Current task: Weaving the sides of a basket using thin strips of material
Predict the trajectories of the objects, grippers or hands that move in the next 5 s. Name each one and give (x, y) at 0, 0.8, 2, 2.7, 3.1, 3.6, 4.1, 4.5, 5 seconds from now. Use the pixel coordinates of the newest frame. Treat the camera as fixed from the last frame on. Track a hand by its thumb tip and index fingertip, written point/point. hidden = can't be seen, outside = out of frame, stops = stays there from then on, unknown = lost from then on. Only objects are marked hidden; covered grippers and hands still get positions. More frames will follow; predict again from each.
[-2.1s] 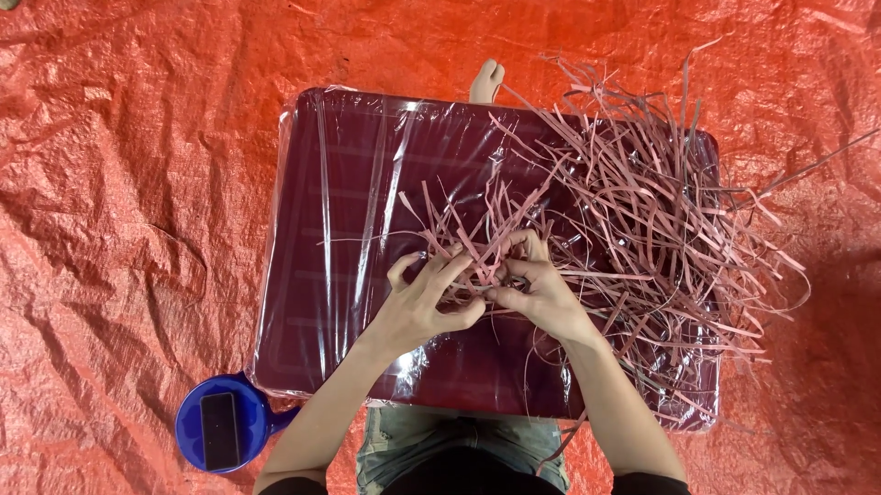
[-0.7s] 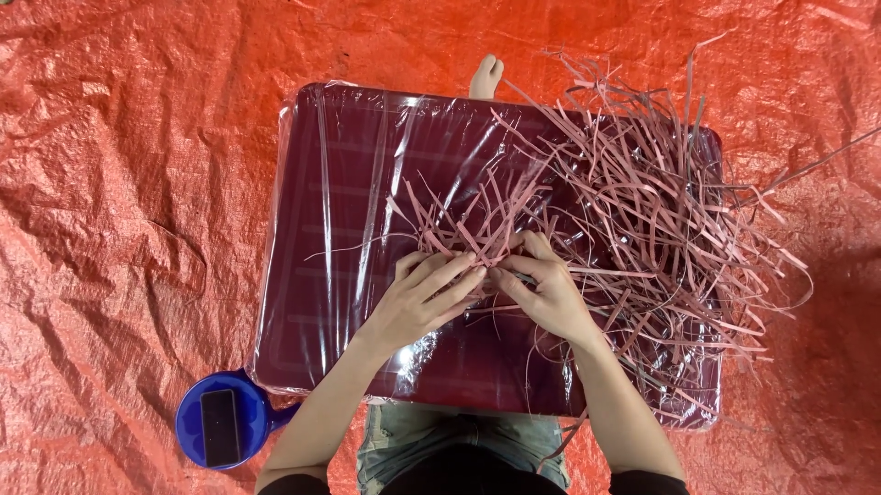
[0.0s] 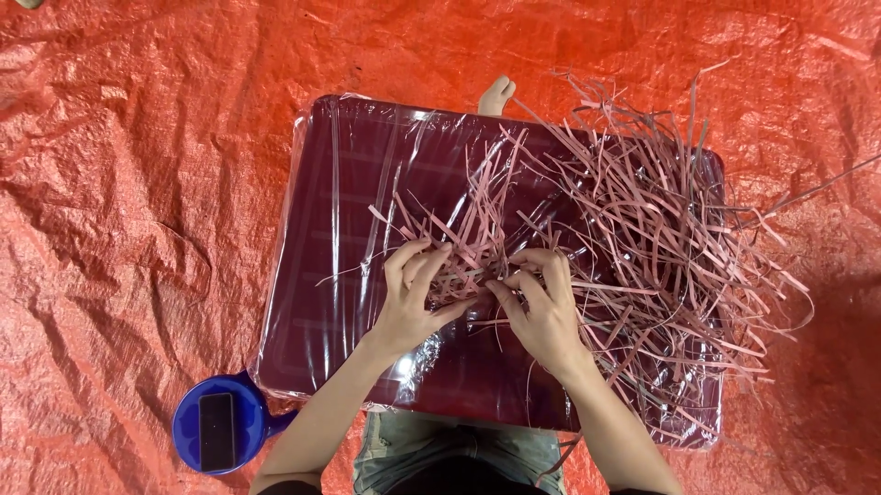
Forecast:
partly woven pink basket: (465, 264) (460, 270) (457, 269) (465, 274) (471, 266) (471, 267) (496, 271) (502, 273) (505, 274)
left hand: (475, 294)/(451, 248) (472, 295)/(460, 257) (468, 304)/(454, 259) (471, 317)/(451, 268) (453, 290)/(427, 236) (458, 289)/(434, 230) (484, 286)/(466, 202) (494, 299)/(494, 247) (482, 284)/(455, 208)
right hand: (490, 278)/(509, 288) (498, 297)/(505, 305) (493, 297)/(497, 306) (491, 294)/(499, 267) (484, 307)/(508, 285) (492, 293)/(509, 277) (532, 266)/(528, 257) (542, 261)/(525, 253) (559, 268)/(576, 254)

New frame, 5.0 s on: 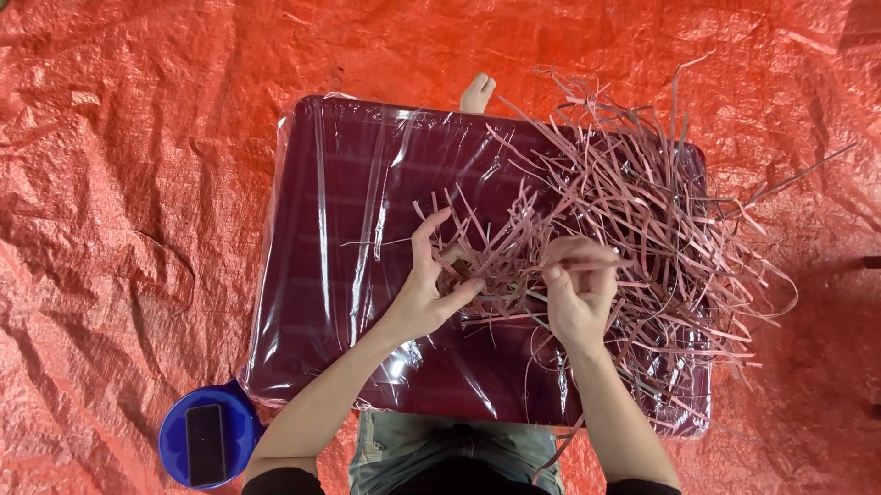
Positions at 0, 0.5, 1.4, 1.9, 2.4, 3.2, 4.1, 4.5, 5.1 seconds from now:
partly woven pink basket: (501, 271) (499, 280) (496, 283) (493, 282) (489, 283) stops
left hand: (478, 282)/(450, 206) (491, 299)/(500, 292) (487, 292)/(488, 270) (488, 286)/(485, 267) (484, 283)/(482, 263) (488, 282)/(486, 259) (501, 305)/(491, 253) (504, 294)/(489, 245) (490, 289)/(491, 240)
right hand: (554, 263)/(570, 249) (540, 263)/(542, 224) (526, 267)/(499, 269) (503, 283)/(487, 273) (489, 301)/(496, 281) (500, 293)/(500, 271) (508, 279)/(507, 279) (512, 276)/(507, 280) (501, 284)/(497, 291)

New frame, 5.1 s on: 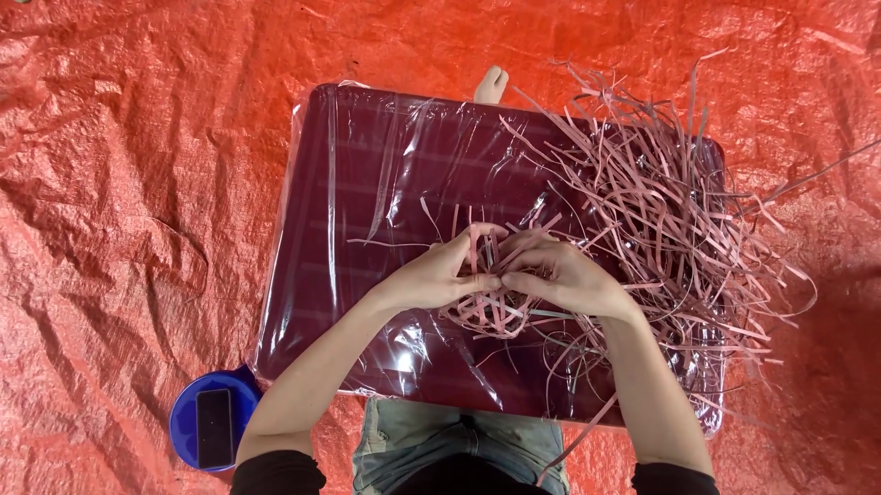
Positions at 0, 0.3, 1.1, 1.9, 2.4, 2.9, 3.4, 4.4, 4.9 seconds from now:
partly woven pink basket: (494, 282) (499, 281) (494, 279) (496, 282) (490, 282) (490, 274) (494, 263) stops
left hand: (498, 282)/(500, 233) (488, 341)/(479, 200) (479, 319)/(481, 260) (479, 320)/(482, 270) (479, 330)/(463, 254) (483, 317)/(471, 250) (465, 293)/(453, 283) (456, 282)/(450, 281) (456, 282)/(450, 281)
right hand: (509, 277)/(504, 284) (530, 270)/(515, 276) (515, 270)/(496, 278) (520, 282)/(497, 287) (517, 269)/(498, 279) (523, 255)/(504, 263) (529, 245)/(508, 252) (498, 289)/(505, 270) (504, 287)/(506, 264)

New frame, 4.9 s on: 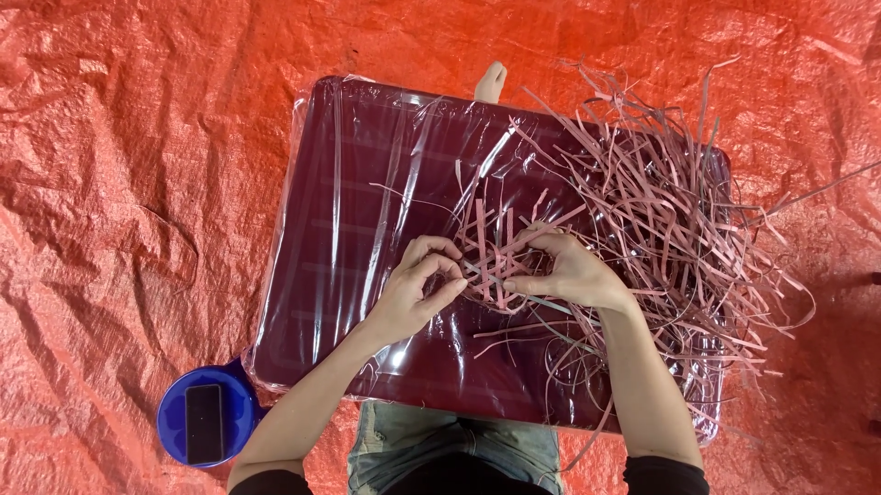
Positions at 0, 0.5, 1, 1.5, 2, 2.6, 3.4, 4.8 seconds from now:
left hand: (463, 283)/(457, 281) (462, 287)/(456, 284) (463, 287)/(458, 272) (490, 275)/(522, 259) (467, 285)/(462, 275) (462, 290)/(454, 294) (463, 308)/(456, 306) (484, 294)/(465, 249)
right hand: (511, 289)/(513, 265) (520, 288)/(519, 270) (519, 290)/(524, 275) (504, 302)/(502, 284) (514, 294)/(512, 276) (506, 297)/(512, 281) (517, 285)/(517, 292) (536, 220)/(526, 212)

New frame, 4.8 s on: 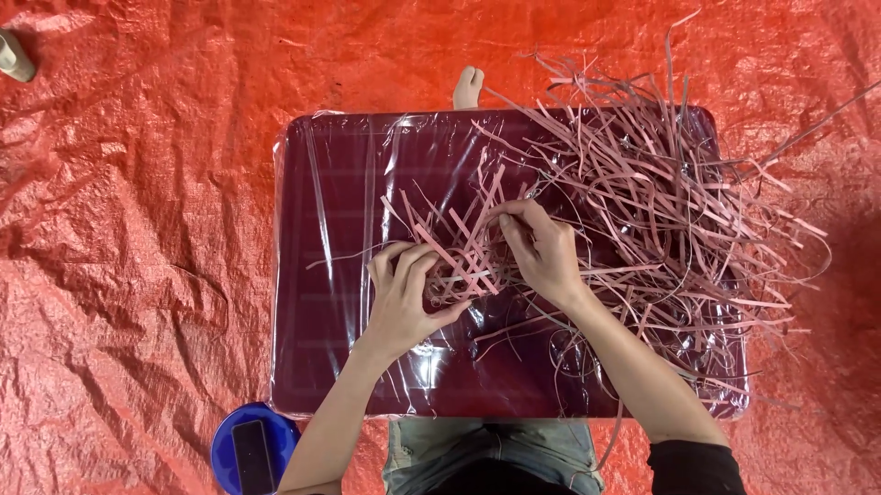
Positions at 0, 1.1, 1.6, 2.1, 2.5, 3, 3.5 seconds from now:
partly woven pink basket: (468, 258) (444, 248) (454, 258) (455, 263) stops
left hand: (469, 299)/(440, 260) (449, 285)/(435, 262) (461, 299)/(444, 259) (434, 274)/(446, 271) (426, 263)/(435, 269) (414, 262)/(430, 266) (439, 274)/(446, 273)
right hand: (505, 219)/(492, 213) (483, 266)/(482, 237) (481, 254)/(482, 251) (475, 261)/(477, 254) (469, 284)/(474, 261) (478, 282)/(484, 251) (460, 275)/(458, 269)

